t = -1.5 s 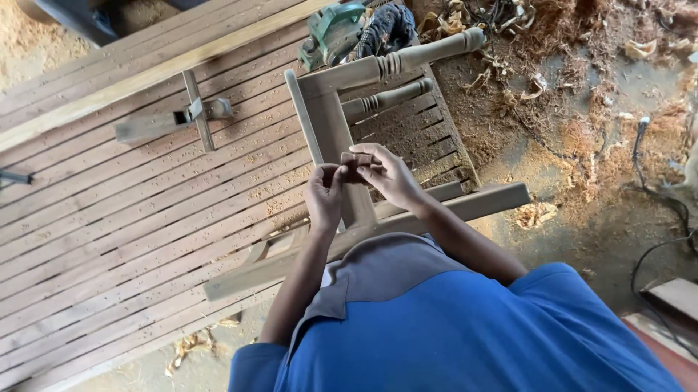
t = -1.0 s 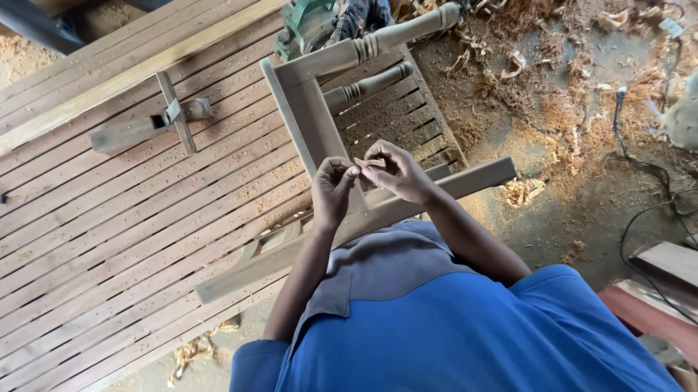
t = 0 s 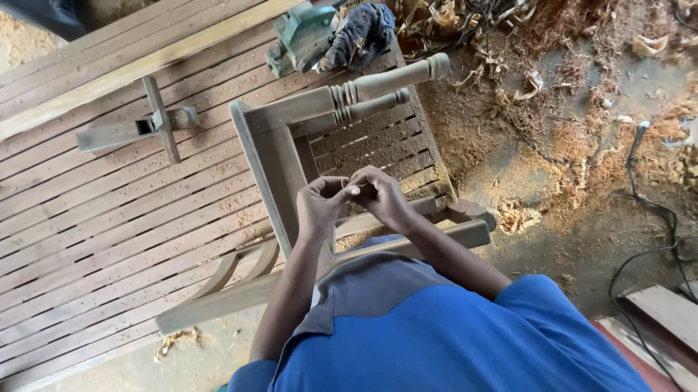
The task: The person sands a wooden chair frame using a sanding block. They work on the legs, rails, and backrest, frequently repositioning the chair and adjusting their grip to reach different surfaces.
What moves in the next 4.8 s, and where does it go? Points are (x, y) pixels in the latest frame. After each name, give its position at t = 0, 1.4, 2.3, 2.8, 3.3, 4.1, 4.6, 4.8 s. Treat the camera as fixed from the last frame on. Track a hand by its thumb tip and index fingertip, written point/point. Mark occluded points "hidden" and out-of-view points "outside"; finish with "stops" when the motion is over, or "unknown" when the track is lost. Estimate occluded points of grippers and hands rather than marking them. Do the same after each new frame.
small folded sandpaper piece: (361, 191) hidden hidden (327, 56) (341, 96) (345, 106) (329, 66) (340, 90)
left hand: (358, 185)/(347, 179) (303, 187)/(287, 173) stops
right hand: (346, 189)/(351, 189) (328, 75)/(326, 79) (325, 67)/(324, 72) (320, 60)/(321, 54) (331, 95)/(338, 94) (333, 99)/(339, 104) (322, 67)/(331, 72) (327, 88)/(334, 95)

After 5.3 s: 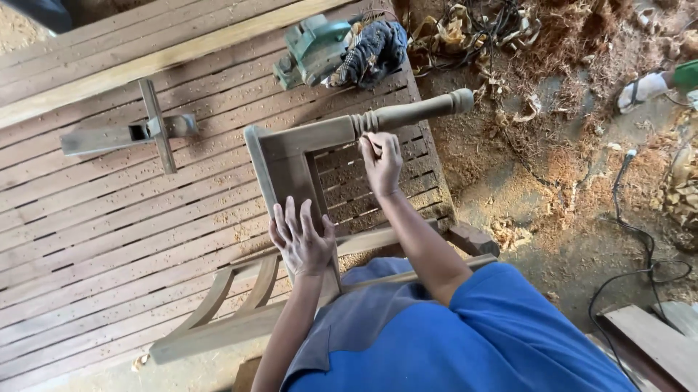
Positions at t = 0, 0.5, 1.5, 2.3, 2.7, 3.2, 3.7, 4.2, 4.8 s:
small folded sandpaper piece: (373, 143) (367, 140) (368, 134) (369, 102) (371, 84) (375, 139) (376, 138) (384, 136) (367, 121)
right hand: (364, 140)/(369, 139) (358, 137)/(361, 137) (364, 124)/(365, 122) (369, 99)/(371, 104) (368, 103)/(372, 105) (364, 139)/(368, 139) (372, 140)/(377, 145) (379, 131)/(383, 138) (370, 91)/(372, 96)

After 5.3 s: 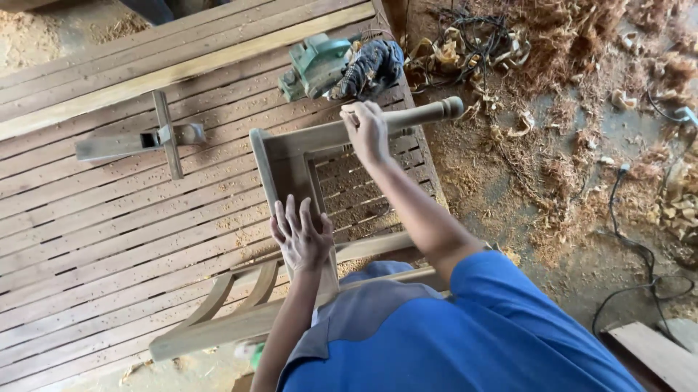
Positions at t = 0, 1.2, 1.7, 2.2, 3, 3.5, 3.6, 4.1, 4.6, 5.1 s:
wooden chair: (308, 223) (313, 224) (321, 217) (332, 213) (339, 207) (334, 205) (335, 206) (340, 208) (350, 221) (338, 219)
small folded sandpaper piece: (350, 115) hidden hidden (455, 92) (453, 85) (465, 94) (467, 106) (444, 72) (431, 136) (423, 133)
left hand: (321, 216)/(307, 200) (324, 216)/(309, 199) (325, 213)/(310, 197) (325, 212)/(310, 197) (328, 210)/(312, 198) (327, 212)/(314, 199) (327, 211)/(313, 199) (329, 209)/(315, 196) (352, 170)/(342, 139) (361, 145)/(350, 128)
right hand: (341, 117)/(345, 119) (433, 95)/(436, 96) (508, 73)/(503, 80) (457, 86)/(454, 94) (446, 85)/(448, 93) (463, 86)/(459, 90) (463, 97)/(460, 99) (446, 72)/(443, 77) (435, 130)/(435, 135) (436, 127)/(431, 127)

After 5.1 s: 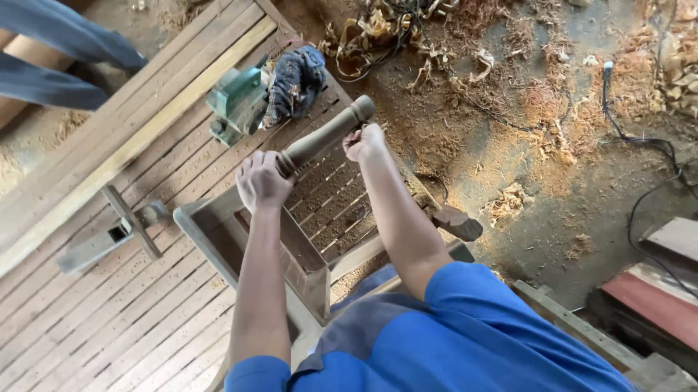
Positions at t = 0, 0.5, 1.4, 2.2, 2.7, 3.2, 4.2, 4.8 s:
wooden chair: (297, 256) (289, 255) (283, 253) (291, 257) (306, 247) stops
small folded sandpaper piece: (354, 136) (352, 132) (355, 135) (384, 163) (415, 159) (375, 116) (354, 100) (390, 111)
left hand: (293, 175)/(275, 164) (289, 163)/(273, 161) (286, 161)/(273, 162) (303, 165)/(280, 158) (358, 131)/(351, 130) (325, 154)/(317, 152) stops
right hand: (365, 125)/(359, 127) (372, 122)/(359, 123) (371, 126)/(360, 125) (389, 153)/(389, 155) (404, 165)/(407, 154) (361, 116)/(367, 113) (343, 104)/(348, 101) (384, 107)/(390, 103)

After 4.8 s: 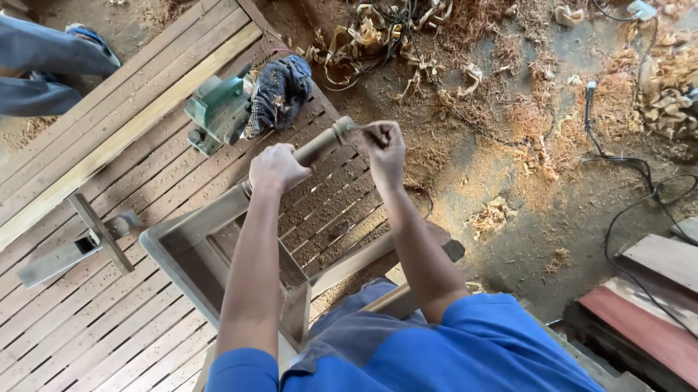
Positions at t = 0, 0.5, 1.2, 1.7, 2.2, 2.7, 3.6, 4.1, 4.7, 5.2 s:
wooden chair: (278, 267) (273, 265) (268, 261) (263, 266) (263, 271) (262, 269) (261, 270) (262, 274) (259, 288) (256, 283)
small folded sandpaper piece: (371, 133) (340, 127) (329, 107) (334, 122) (339, 135) (344, 149) (343, 148) (346, 146) (348, 144) (349, 133)
right hand: (364, 128)/(371, 124) (336, 132)/(341, 121) (326, 118)/(332, 114) (316, 115)/(319, 124) (325, 111)/(322, 116) (359, 141)/(343, 146) (350, 136)/(343, 134) (351, 137)/(347, 135) (348, 128)/(345, 127) (346, 129)/(348, 125)

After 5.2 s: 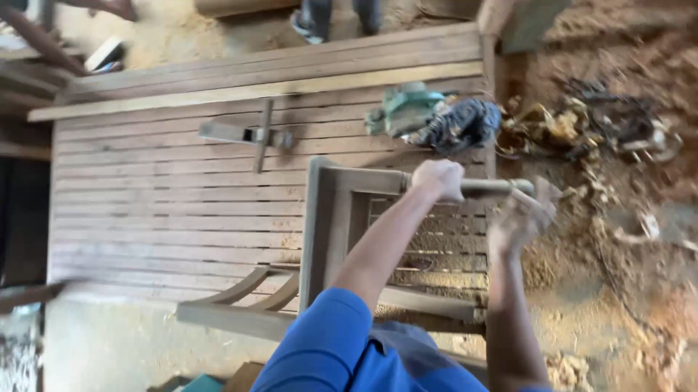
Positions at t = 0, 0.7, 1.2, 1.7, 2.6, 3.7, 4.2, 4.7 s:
wooden chair: (349, 256) (352, 261) (363, 260) (367, 256) (364, 260) (335, 276) (301, 270) (289, 268)
small folded sandpaper piece: (526, 200) (518, 199) (511, 209) (504, 210) (524, 188) (537, 209) (542, 219) (548, 263)
left hand: (461, 202)/(454, 186) (452, 197)/(452, 188) (454, 198)/(453, 190) (455, 202)/(449, 194) (455, 204)/(451, 194) (307, 149)/(315, 172) (236, 239)/(237, 252) (229, 243)/(245, 245)
right hand: (525, 195)/(531, 194) (501, 194)/(503, 187) (504, 208)/(511, 194) (496, 204)/(504, 207) (511, 173)/(519, 182) (535, 203)/(537, 196) (543, 218)/(545, 206) (563, 278)/(549, 252)

